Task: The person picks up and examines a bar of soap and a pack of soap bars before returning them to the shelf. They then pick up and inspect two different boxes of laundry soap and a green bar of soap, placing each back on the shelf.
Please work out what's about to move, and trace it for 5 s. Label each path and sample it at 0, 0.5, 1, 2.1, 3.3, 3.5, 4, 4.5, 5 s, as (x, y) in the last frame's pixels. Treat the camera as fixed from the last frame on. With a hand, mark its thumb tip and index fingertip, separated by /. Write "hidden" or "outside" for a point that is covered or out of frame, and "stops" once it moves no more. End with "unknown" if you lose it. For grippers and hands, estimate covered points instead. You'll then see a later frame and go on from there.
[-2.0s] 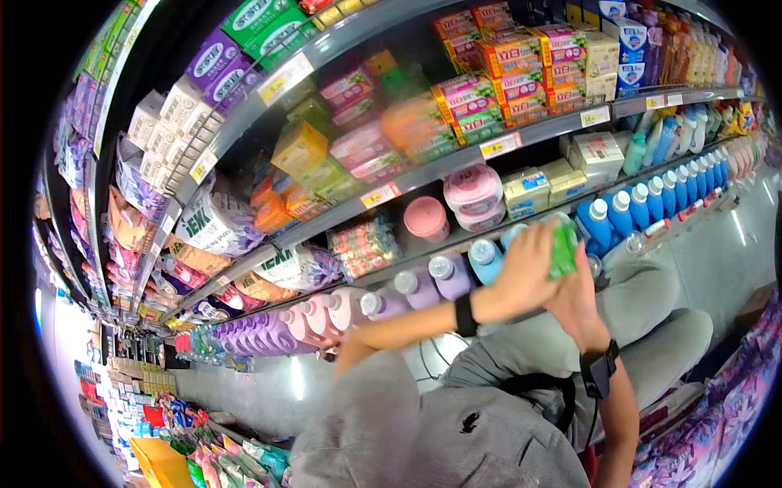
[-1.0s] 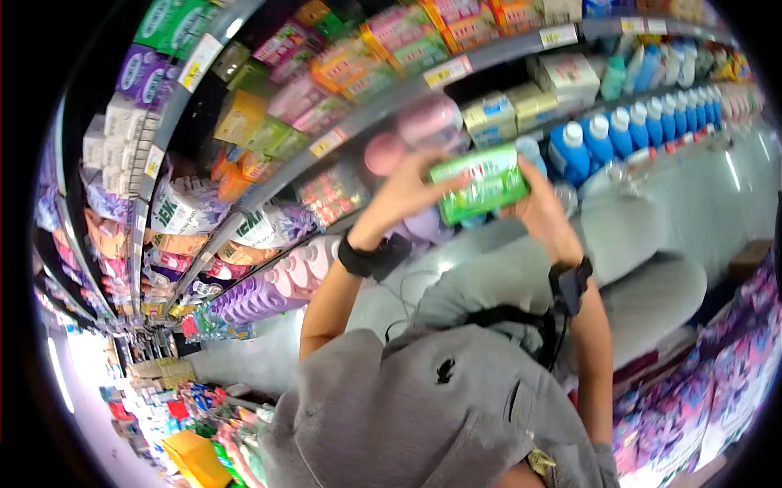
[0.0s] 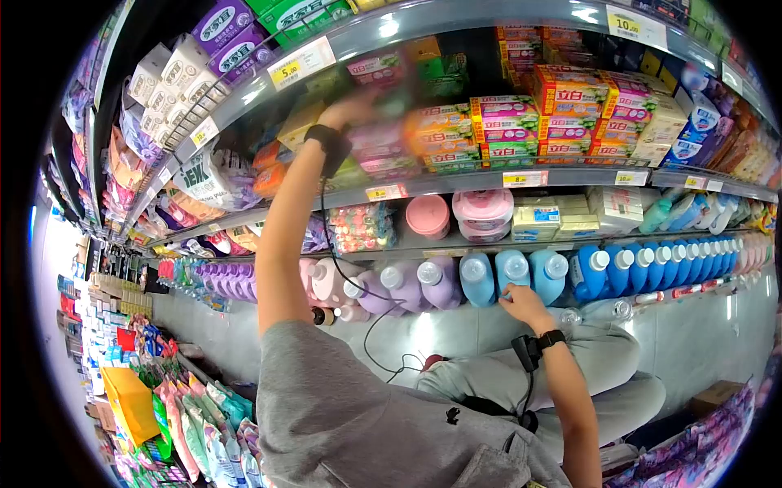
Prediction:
left hand: (381, 117)/(389, 94) (401, 99)/(397, 93) (387, 76)/(384, 63) (407, 98)/(410, 103) (439, 86)/(441, 78) (448, 92)/(447, 81) (431, 93)/(438, 86) (460, 46)/(467, 40) (451, 57)/(442, 29)

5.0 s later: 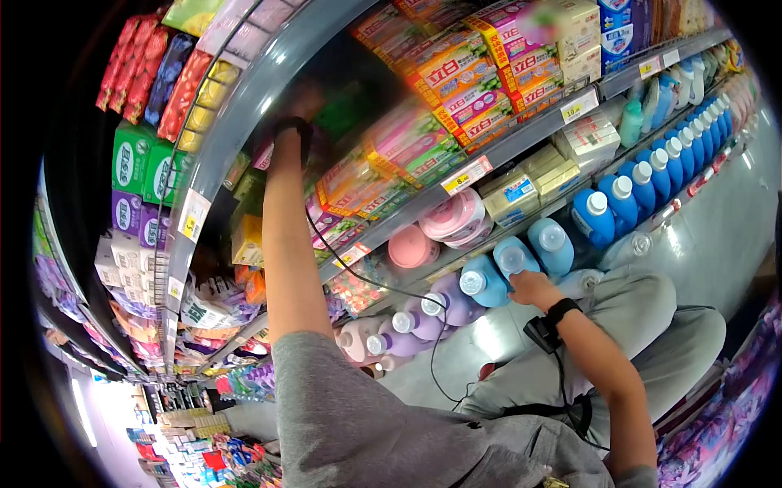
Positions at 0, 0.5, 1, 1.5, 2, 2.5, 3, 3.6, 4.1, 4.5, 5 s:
orange laundry soap pack: hidden hidden (352, 111) (421, 231) (527, 360) (540, 340) (471, 308) (335, 132) (344, 166) (343, 184) (351, 187)
left hand: (334, 99)/(313, 77) (320, 92)/(300, 78) (330, 107)/(327, 94) (419, 253)/(387, 202) (493, 374)/(530, 340) (515, 346)/(503, 304) (472, 312)/(453, 258) (339, 128)/(320, 109) (352, 138)/(348, 119) (357, 199)/(354, 127) (360, 206)/(353, 131)
right hand: (508, 296)/(516, 286) (514, 299)/(520, 290) (525, 293)/(526, 287) (506, 295)/(492, 277) (527, 398)/(527, 326) (519, 369)/(564, 320) (506, 385)/(506, 344) (490, 368)/(479, 357) (486, 366)/(483, 354) (489, 368)/(486, 357) (493, 367)/(491, 358)

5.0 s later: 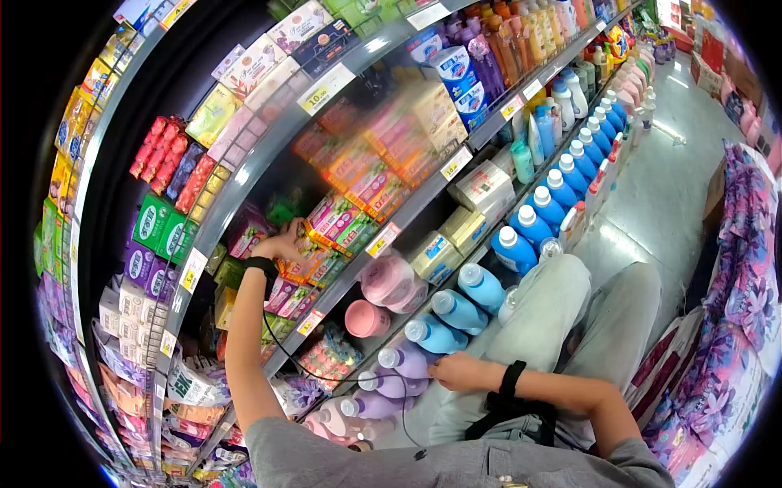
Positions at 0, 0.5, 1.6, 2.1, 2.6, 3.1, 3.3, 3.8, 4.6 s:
left hand: (308, 269)/(299, 220) (320, 262)/(301, 217) (443, 120)/(428, 96) (436, 108)/(427, 81) (423, 112)/(416, 88) (443, 112)/(426, 89) (442, 110)/(421, 85) (441, 113)/(427, 101) (352, 144)/(341, 134)

